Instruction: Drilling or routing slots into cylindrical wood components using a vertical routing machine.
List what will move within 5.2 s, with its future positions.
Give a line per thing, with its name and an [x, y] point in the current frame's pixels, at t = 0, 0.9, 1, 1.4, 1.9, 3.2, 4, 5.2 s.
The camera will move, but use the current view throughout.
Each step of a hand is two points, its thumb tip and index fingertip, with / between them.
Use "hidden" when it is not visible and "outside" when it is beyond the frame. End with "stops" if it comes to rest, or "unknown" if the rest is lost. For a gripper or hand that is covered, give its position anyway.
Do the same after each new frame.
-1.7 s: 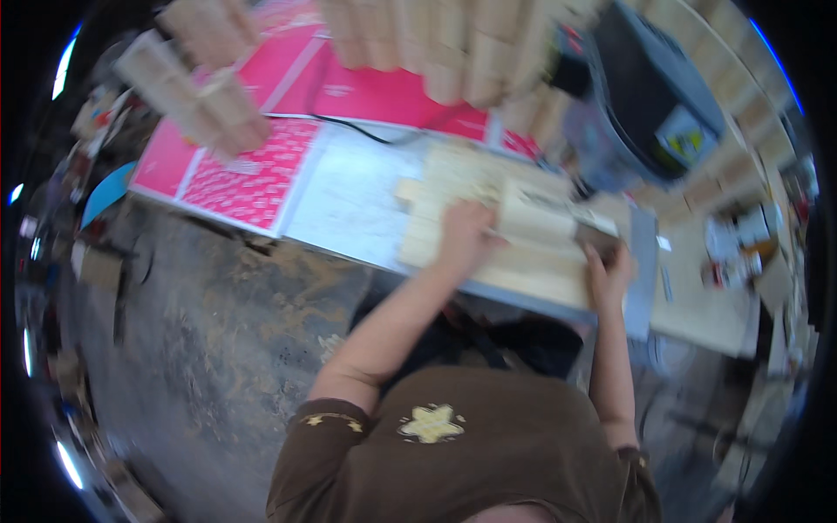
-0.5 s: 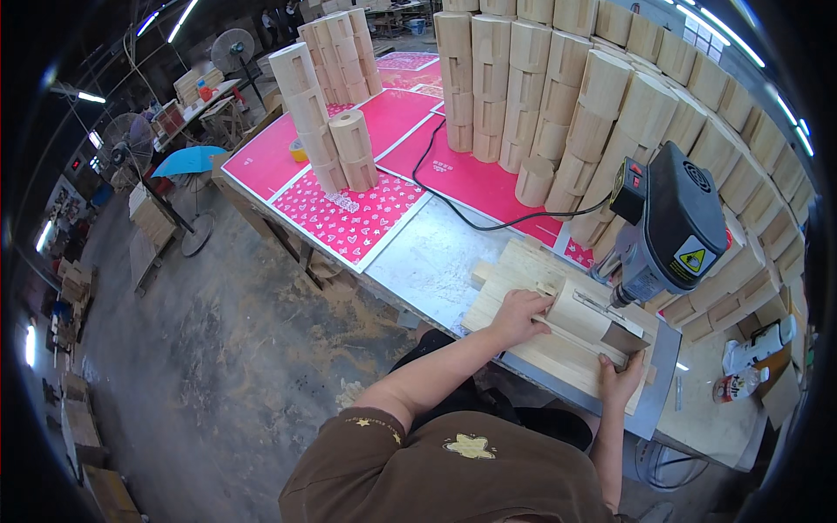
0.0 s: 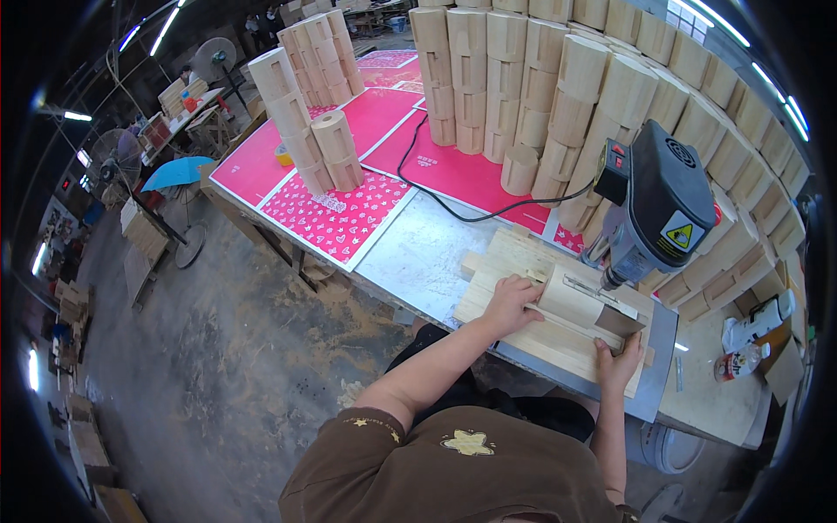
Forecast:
slotted wooden cylinder: [572, 295] [564, 294] [561, 293] [569, 293] [568, 294] [580, 300] [488, 299] [574, 294]
wooden jig with guide arm: [611, 322] [604, 318] [600, 316] [608, 317] [608, 317] [621, 322] [578, 344] [608, 315]
metal drill press feed lever: hidden [696, 246] [685, 262] [663, 285] [692, 245] [678, 234] hidden hidden
left hand: [538, 320]/[545, 289] [532, 316]/[541, 285] [529, 316]/[538, 284] [533, 315]/[542, 283] [534, 316]/[543, 285] [556, 319]/[558, 294] [477, 284]/[461, 293] [547, 323]/[545, 279]
right hand: [601, 341]/[637, 325] [716, 213]/[710, 221] [703, 248]/[701, 244] [646, 315]/[644, 309] [710, 212]/[707, 220] [702, 182]/[697, 193] [613, 347]/[620, 333] [618, 319]/[627, 299]

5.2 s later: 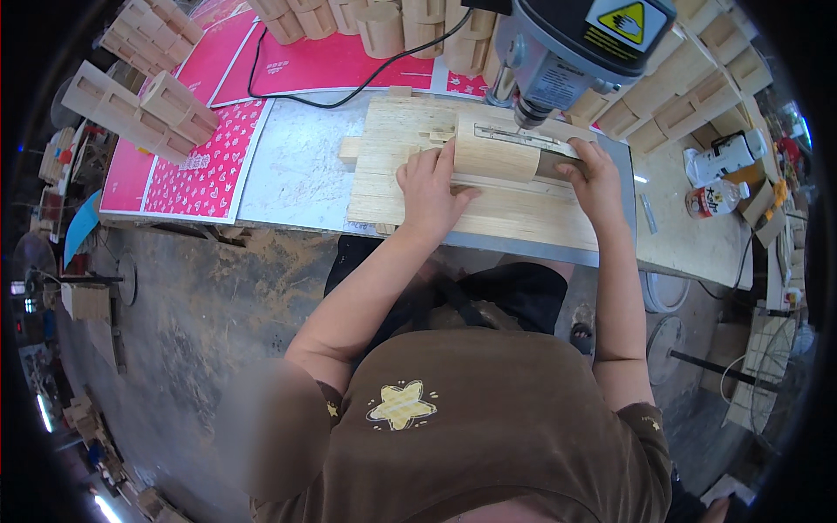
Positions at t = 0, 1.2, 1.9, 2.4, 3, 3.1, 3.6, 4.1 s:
slotted wooden cylinder: [497, 149] [502, 145] [525, 153] [508, 156] [506, 154] [508, 153] [459, 167] [404, 201]
wooden jig with guide arm: [549, 166] [553, 167] [580, 171] [569, 173] [567, 171] [570, 170] [543, 179] [508, 216]
metal drill press feed lever: hidden [628, 112] [624, 113] [621, 114] [636, 55] [632, 48] hidden hidden
left hand: [475, 192]/[454, 141] [467, 183]/[456, 137] [493, 191]/[485, 147] [484, 186]/[476, 145] [485, 186]/[473, 147] [490, 186]/[478, 150] [437, 189]/[425, 165] [378, 180]/[370, 206]
right hand: [563, 168]/[568, 142] [640, 159]/[627, 138] [657, 12]/[655, 5] [622, 150]/[616, 149] [646, 4]/[645, 17] outside/[641, 3] [574, 178]/[579, 164] [547, 212]/[550, 192]

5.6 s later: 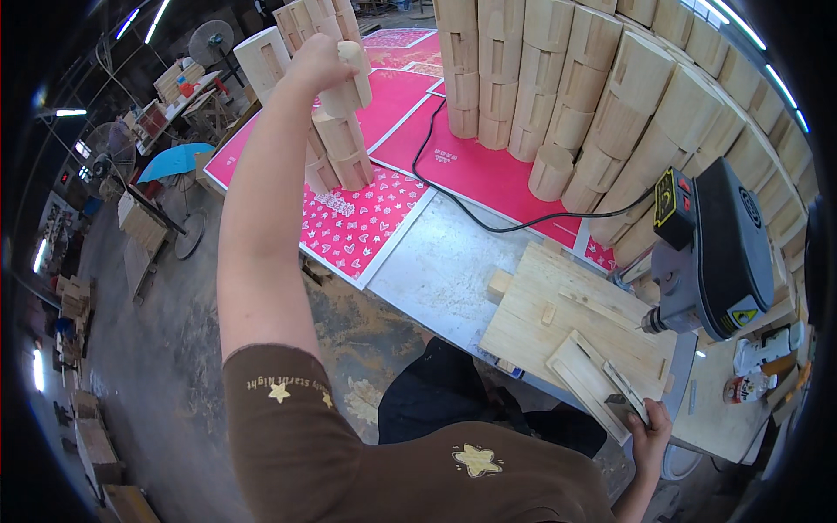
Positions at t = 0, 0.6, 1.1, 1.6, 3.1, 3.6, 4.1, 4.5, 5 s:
slotted wooden cylinder: [345, 78] [324, 87] stops
slotted wooden cylinder: [551, 173] [551, 173] [551, 173] [551, 173] [551, 173] [551, 173] [530, 169] [523, 269] [571, 374]
left hand: [355, 72]/[334, 65] [328, 77]/[315, 64] [325, 82]/[313, 70] [359, 139]/[366, 123] [383, 153]/[392, 125] [533, 186]/[514, 144] [545, 184]/[515, 156] [512, 294]/[502, 223] [531, 383]/[556, 336]
right hand: [631, 421]/[642, 406] [632, 422]/[643, 408] [631, 422]/[641, 407] [615, 409]/[628, 395] [620, 421]/[635, 407] [622, 426]/[635, 411] [618, 426]/[631, 411] [626, 405]/[637, 389] [628, 388]/[638, 370]

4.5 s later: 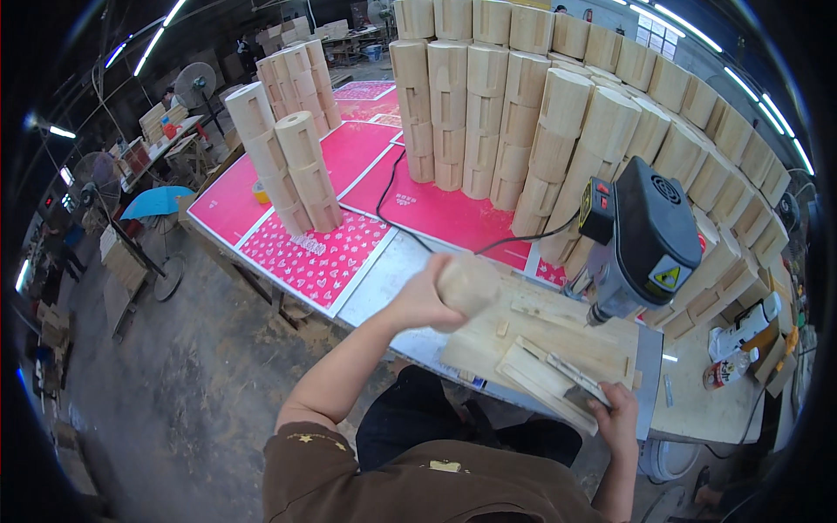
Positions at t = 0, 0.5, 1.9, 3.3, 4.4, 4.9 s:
slotted wooden cylinder: [468, 285] [528, 377] [563, 364] [565, 331] [550, 331] [551, 334]
wooden jig with guide arm: [555, 384] [570, 384] [600, 383] [602, 351] [590, 349] [590, 352]
left hand: [462, 308]/[450, 250] [492, 391]/[510, 346] [533, 391]/[532, 351] [535, 351]/[539, 326] [513, 355]/[518, 328] [515, 355]/[519, 329]
right hand: [593, 405]/[601, 388] [593, 389]/[599, 371] [606, 387]/[621, 368] [593, 355]/[633, 343] [708, 298]/[715, 286] [697, 240]/[697, 245]

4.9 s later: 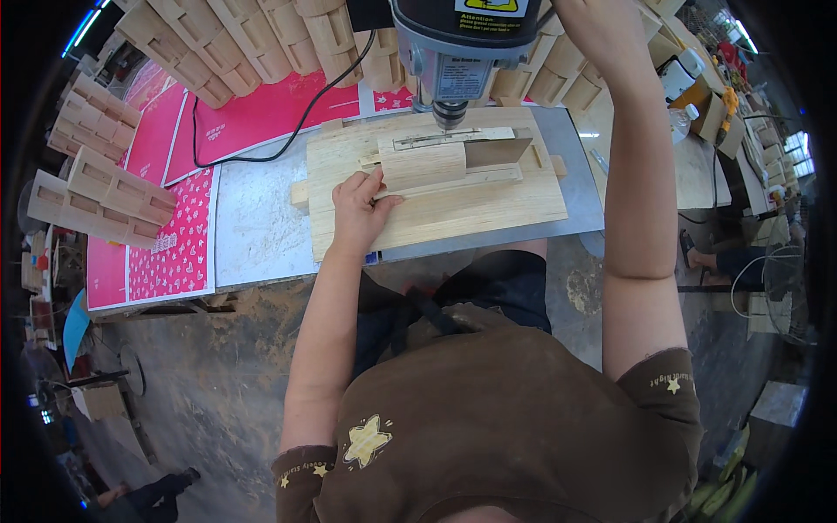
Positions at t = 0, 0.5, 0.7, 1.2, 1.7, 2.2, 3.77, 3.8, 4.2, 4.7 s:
slotted wooden cylinder: [422, 160] [423, 158] [421, 158] [457, 153] [463, 146] [454, 155] [380, 206] [384, 206] [451, 189] [431, 154]
wooden jig with guide arm: [484, 157] [484, 156] [482, 156] [513, 155] [515, 151] [513, 155] [469, 196] [468, 196] [506, 190] [485, 154]
metal drill press feed lever: [544, 18] [528, 86] [522, 90] hidden hidden hidden hidden hidden hidden hidden
left hand: [399, 202]/[386, 174] [398, 202]/[385, 173] [396, 203]/[382, 174] [427, 197]/[417, 164] [435, 193]/[422, 162] [426, 198]/[410, 183] [351, 188]/[355, 209] [354, 188]/[359, 209] [440, 227]/[409, 195] [414, 199]/[391, 159]
right hand: outside [529, 131]/[522, 121] [516, 132]/[510, 124] outside [535, 130]/[526, 118] outside [504, 183]/[506, 160] [504, 184]/[506, 160] [509, 191]/[509, 162] [490, 154]/[486, 122]

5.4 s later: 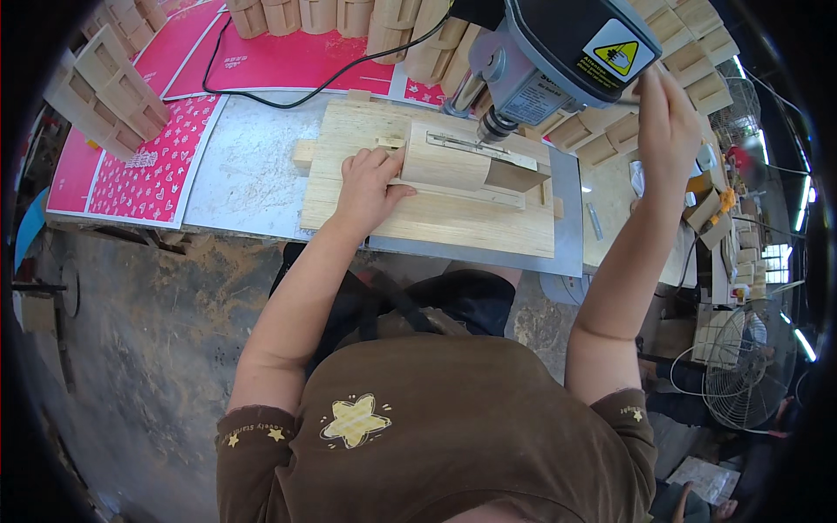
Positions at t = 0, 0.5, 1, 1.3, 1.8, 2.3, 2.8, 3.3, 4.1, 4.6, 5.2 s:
slotted wooden cylinder: [447, 157] [448, 156] [477, 163] [474, 162] [471, 163] [470, 163] [386, 218] [364, 222] [452, 158] [447, 154] [446, 152]
wooden jig with guide arm: [505, 178] [504, 176] [528, 184] [526, 184] [524, 183] [522, 182] [473, 228] [476, 237] [503, 178] stops
metal drill press feed lever: [630, 81] [570, 132] [581, 127] [589, 123] [590, 127] hidden hidden hidden hidden hidden [569, 131]
left hand: [409, 193]/[409, 149] [409, 191]/[409, 147] [436, 196]/[436, 153] [436, 196]/[437, 153] [433, 197]/[434, 154] [437, 193]/[431, 165] [352, 256]/[334, 231] [335, 197]/[331, 216] [423, 199]/[409, 147] [411, 193]/[406, 153] [410, 190]/[408, 150]
right hand: [644, 72]/[638, 83] [549, 163]/[546, 157] [625, 31]/[626, 35] [608, 144]/[597, 143] [604, 141]/[595, 141] [540, 162]/[548, 141] [523, 229]/[531, 209] [526, 244]/[533, 226] [516, 180]/[526, 155] [659, 56]/[660, 45] [546, 166]/[545, 157]

